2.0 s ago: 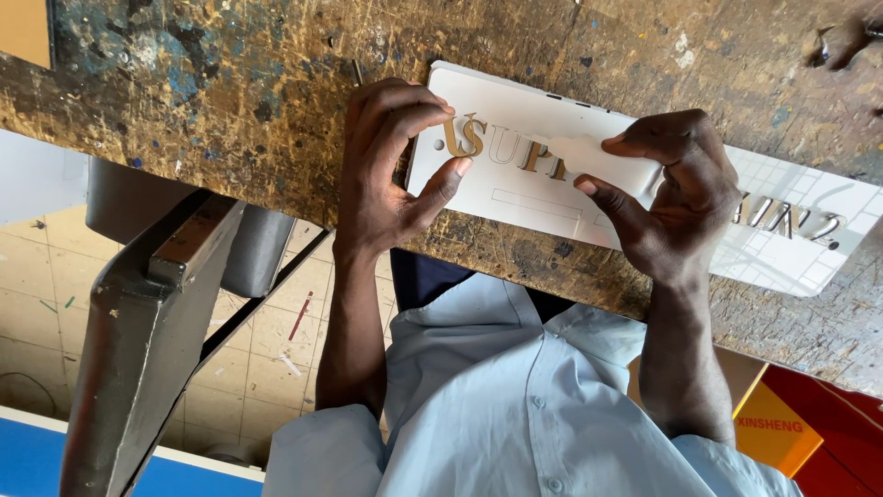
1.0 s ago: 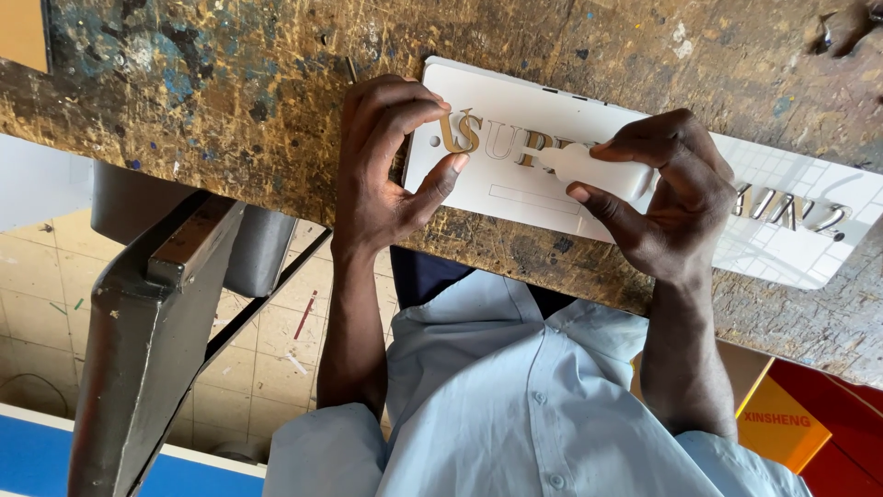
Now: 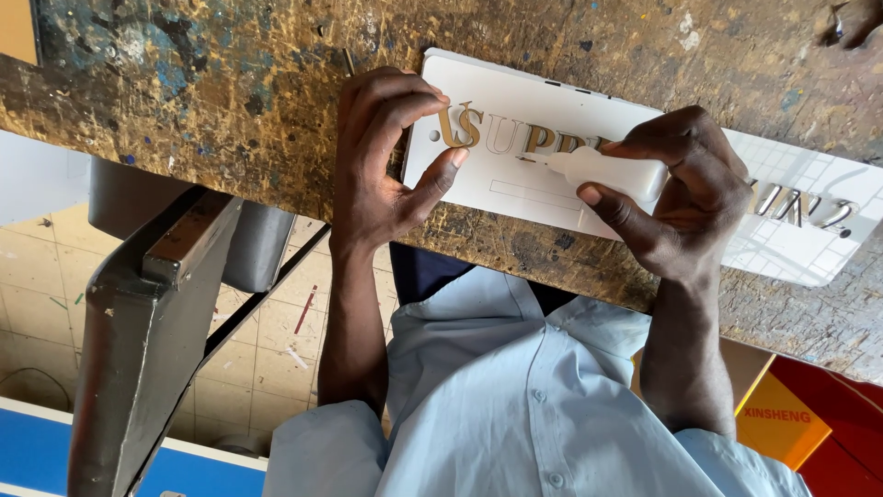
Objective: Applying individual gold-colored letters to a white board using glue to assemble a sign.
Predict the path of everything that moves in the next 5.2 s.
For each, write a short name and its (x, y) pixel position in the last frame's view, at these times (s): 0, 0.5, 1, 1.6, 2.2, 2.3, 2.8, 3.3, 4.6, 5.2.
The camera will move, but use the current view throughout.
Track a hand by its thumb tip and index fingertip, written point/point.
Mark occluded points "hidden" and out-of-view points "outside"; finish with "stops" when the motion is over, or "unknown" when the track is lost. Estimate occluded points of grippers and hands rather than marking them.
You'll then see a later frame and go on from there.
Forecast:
white plastic glue bottle: (610, 174) (621, 170) (626, 165) (630, 159) (638, 155) (662, 149) (728, 78) (696, 17) stops
gold letter U: (450, 124) (450, 123) (450, 122) (451, 123) (451, 123) (452, 123) (461, 130) (466, 135) (505, 141) (502, 138)
left hand: (459, 149)/(444, 106) (459, 147)/(445, 106) (461, 148)/(443, 107) (460, 148)/(444, 108) (460, 148)/(446, 107) (461, 149)/(446, 108) (468, 150)/(458, 115) (473, 156)/(467, 109) (493, 163)/(488, 113) (493, 153)/(488, 121)
right hand: (583, 186)/(616, 152) (594, 181)/(624, 150) (597, 175)/(629, 146) (600, 169)/(634, 142) (609, 166)/(644, 137) (626, 164)/(671, 133) (688, 99)/(745, 54) (741, 51)/outside (536, 116)/(533, 125) (529, 115)/(529, 123)

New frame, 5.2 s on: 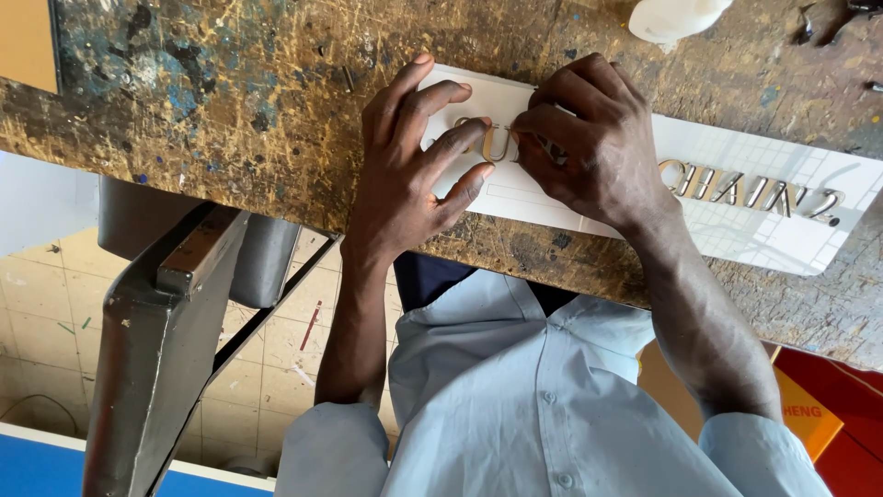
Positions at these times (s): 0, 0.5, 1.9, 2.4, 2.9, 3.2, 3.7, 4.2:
left hand: (487, 158)/(481, 128) (492, 153)/(478, 130) (489, 150)/(479, 132) (490, 152)/(479, 132) (491, 149)/(480, 129) (492, 149)/(480, 127) (469, 154)/(485, 119) (485, 149)/(480, 133)

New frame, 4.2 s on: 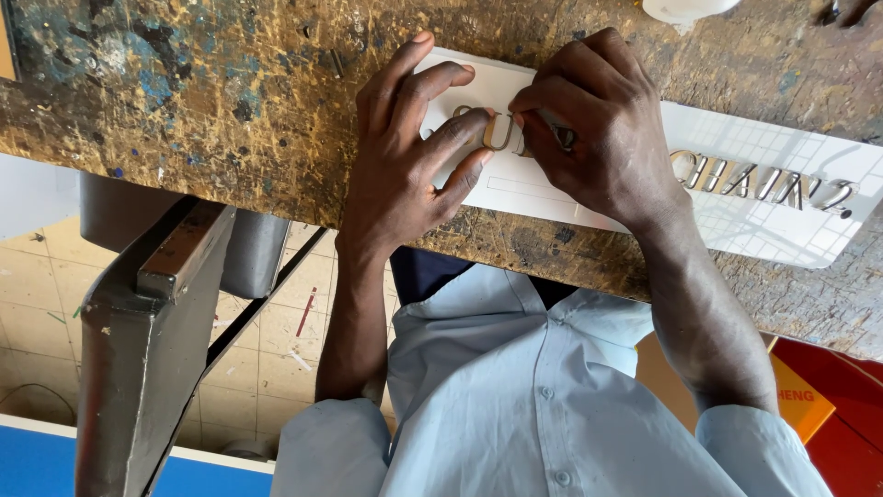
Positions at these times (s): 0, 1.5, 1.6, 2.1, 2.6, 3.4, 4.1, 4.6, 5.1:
gold letter P: (530, 142) (530, 142) (530, 142) (530, 142) (530, 142) (530, 142) (572, 177) (574, 186) (504, 121)
left hand: (486, 139)/(481, 122) (481, 136)/(481, 131) (483, 136)/(483, 132) (483, 136)/(482, 131) (474, 135)/(476, 120) (476, 140)/(477, 115) (544, 195)/(550, 155) (557, 199)/(559, 169) (498, 148)/(486, 106)
right hand: (522, 103)/(517, 108) (524, 101)/(518, 110) (523, 99)/(519, 110) (522, 102)/(517, 111) (523, 103)/(518, 112) (540, 139)/(554, 112) (556, 206)/(570, 162) (562, 215)/(574, 163) (684, 13)/outside

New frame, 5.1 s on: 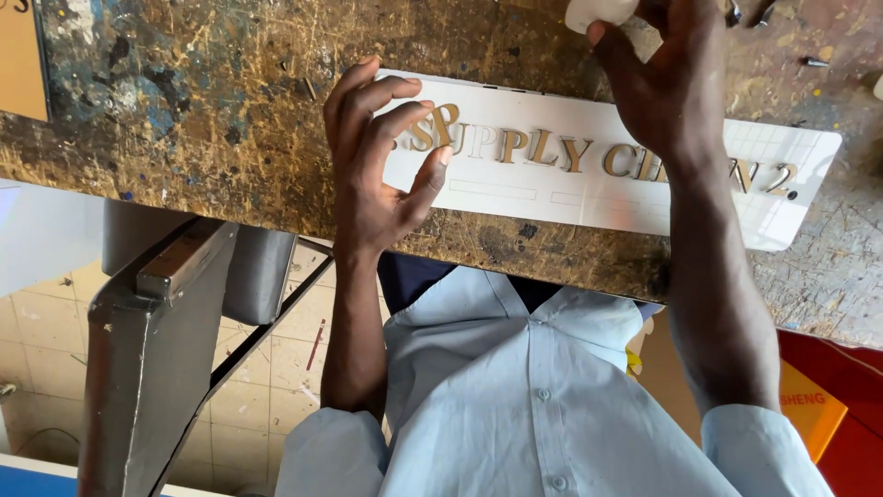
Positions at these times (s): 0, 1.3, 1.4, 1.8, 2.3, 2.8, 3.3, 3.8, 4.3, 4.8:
white plastic glue bottle: (596, 12) (578, 91) (576, 92) (571, 95) (578, 86) (576, 88) (581, 81) (589, 78) stops
right hand: (596, 25)/outside (553, 103)/(578, 79) (550, 108)/(575, 79) (547, 110)/(569, 80) (553, 101)/(580, 71) (553, 106)/(574, 74) (558, 96)/(584, 66) (566, 94)/(592, 63) (569, 95)/(597, 73) (569, 93)/(601, 70)

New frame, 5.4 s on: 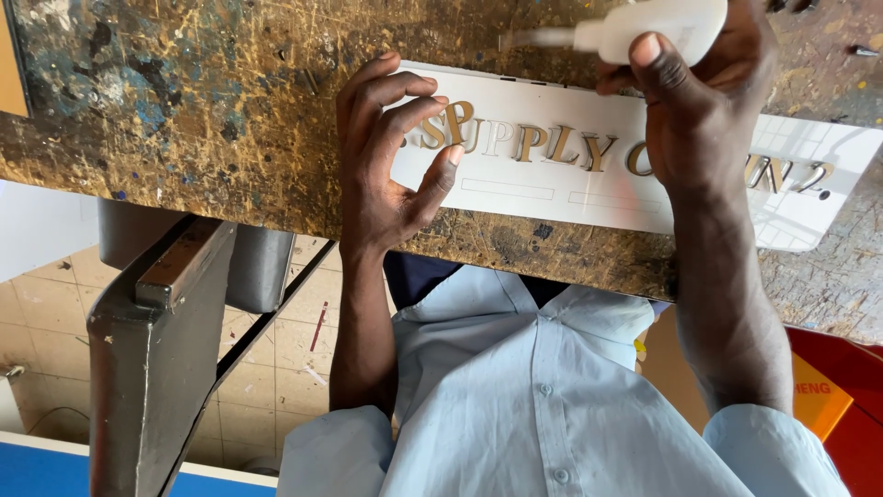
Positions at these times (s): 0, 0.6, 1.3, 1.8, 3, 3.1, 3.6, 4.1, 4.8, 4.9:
white plastic glue bottle: (655, 28) (659, 9) stops
gold letter P: (458, 120) (478, 133) (494, 139) (501, 140) (491, 134) stops
left hand: (451, 145)/(442, 108) (463, 151)/(466, 116) (483, 154)/(482, 121) (492, 156)/(492, 122) (475, 152)/(481, 128) (476, 151)/(478, 135) (469, 150)/(472, 158) (466, 149)/(472, 157) (470, 151)/(474, 153) (474, 150)/(474, 154)
right hand: (643, 45)/(656, 9) (637, 25)/outside (516, 143)/(510, 127) (511, 136)/(507, 118) (506, 131)/(506, 122) (509, 132)/(506, 123) (506, 131)/(506, 123) (506, 133)/(505, 122) (505, 126)/(504, 122) (508, 125)/(504, 123)

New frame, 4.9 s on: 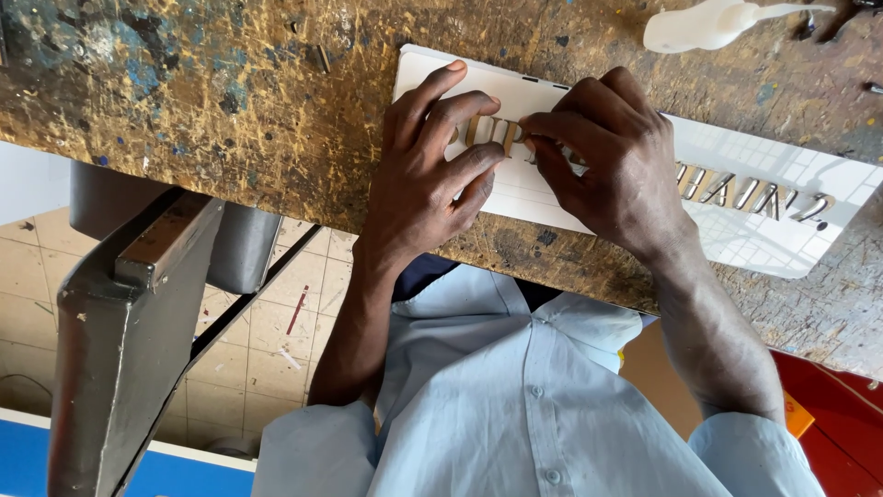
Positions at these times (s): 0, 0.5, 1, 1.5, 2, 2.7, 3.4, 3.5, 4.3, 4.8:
white plastic glue bottle: (695, 26) (695, 26) (695, 26) (695, 26) (695, 26) (695, 26) (695, 26) (695, 26) (695, 26) (725, 62)
gold letter P: (512, 137) (512, 137) (512, 137) (513, 136) (513, 137) (512, 137) (512, 139) (515, 139) (527, 139) (535, 139)
gold letter P: hidden hidden hidden hidden hidden hidden (542, 151) (542, 151) (553, 142) (519, 136)
left hand: (492, 150)/(493, 155) (490, 149)/(495, 155) (490, 147)/(492, 154) (495, 147)/(495, 155) (492, 147)/(494, 154) (481, 152)/(489, 160) (486, 153)/(491, 161) (487, 156)/(493, 156) (543, 159)/(549, 121) (520, 157)/(512, 118)
right hand: (530, 128)/(527, 126) (529, 128)/(526, 126) (530, 128)/(527, 126) (529, 127)/(529, 127) (528, 129)/(529, 126) (532, 128)/(532, 122) (533, 126)/(535, 121) (544, 123)/(544, 119) (682, 60)/outside (705, 87)/(735, 8)

